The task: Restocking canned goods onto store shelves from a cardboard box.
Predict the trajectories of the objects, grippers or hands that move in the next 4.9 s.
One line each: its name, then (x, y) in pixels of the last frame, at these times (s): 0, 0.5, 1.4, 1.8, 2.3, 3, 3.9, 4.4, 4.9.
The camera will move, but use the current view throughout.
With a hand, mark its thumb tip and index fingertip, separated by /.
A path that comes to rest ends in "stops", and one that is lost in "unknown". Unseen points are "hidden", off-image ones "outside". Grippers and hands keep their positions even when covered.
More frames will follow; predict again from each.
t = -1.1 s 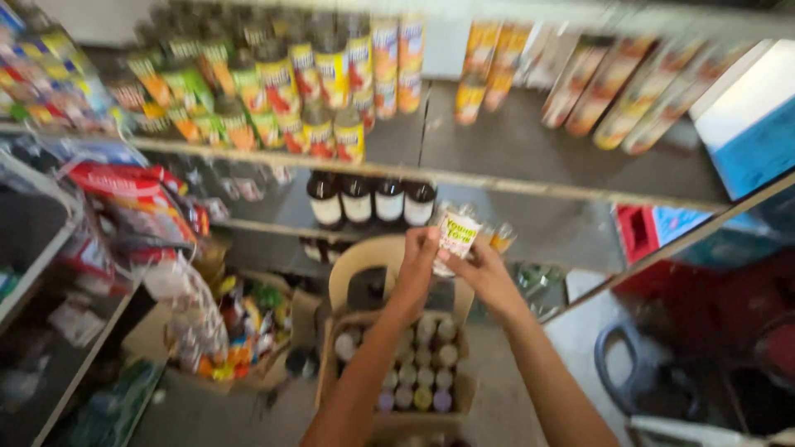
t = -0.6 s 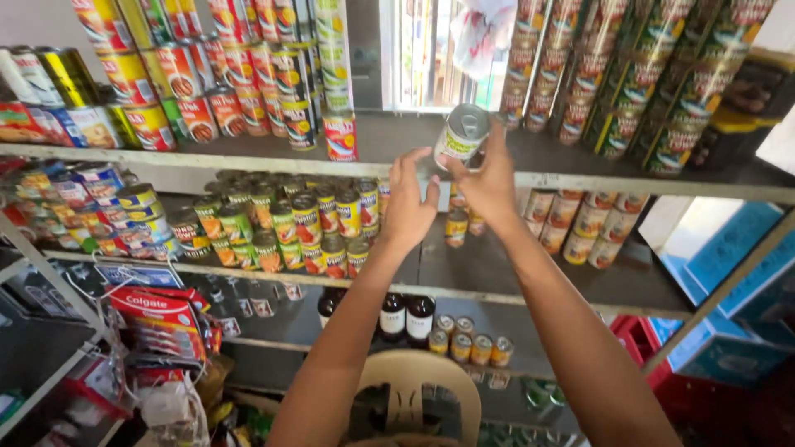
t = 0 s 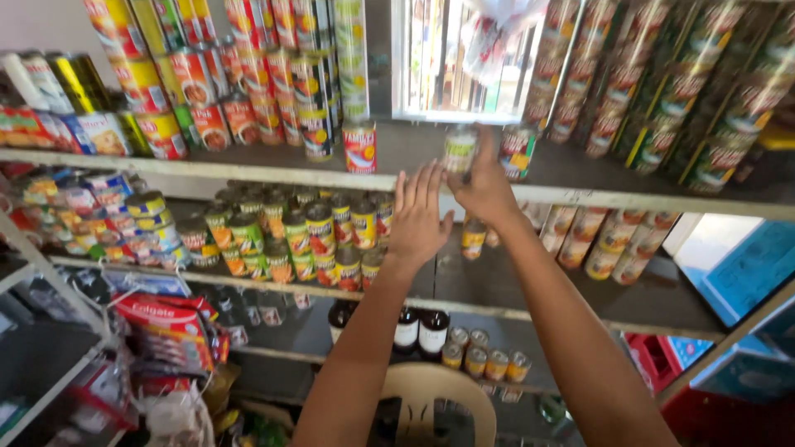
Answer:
white and green Young's Town can: (460, 153) hidden hidden hidden hidden (435, 152) stops
white and green Young's Town can: hidden hidden outside outside (418, 442) (491, 99) (454, 105) hidden hidden
left hand: (454, 213)/(434, 168) (417, 400)/(408, 362) outside outside outside/(412, 445) (456, 163)/(424, 130) (463, 172)/(433, 142) (446, 304)/(428, 276) outside
right hand: (445, 178)/(475, 125) (409, 387)/(414, 359) outside/(375, 441) outside/(389, 442) outside/(421, 427) (473, 116)/(502, 80) (448, 128)/(464, 100) (447, 297)/(452, 266) outside

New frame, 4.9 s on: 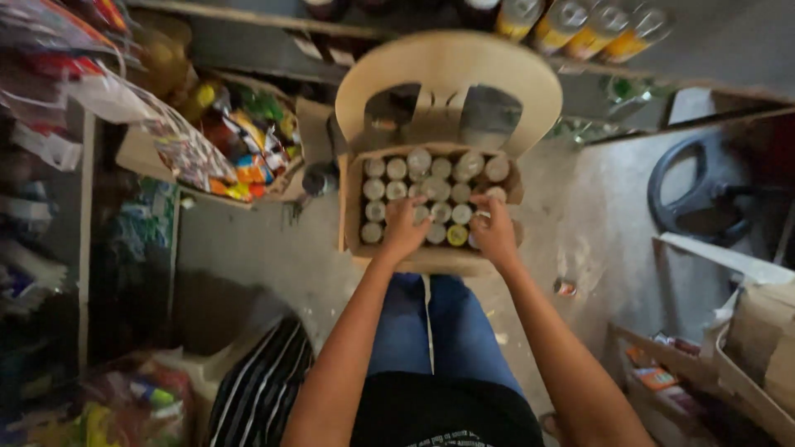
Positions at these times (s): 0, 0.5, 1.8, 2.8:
left hand: (431, 217)/(423, 195) (421, 234)/(423, 224) outside unknown
right hand: (476, 211)/(475, 196) (420, 180)/(436, 146) unknown

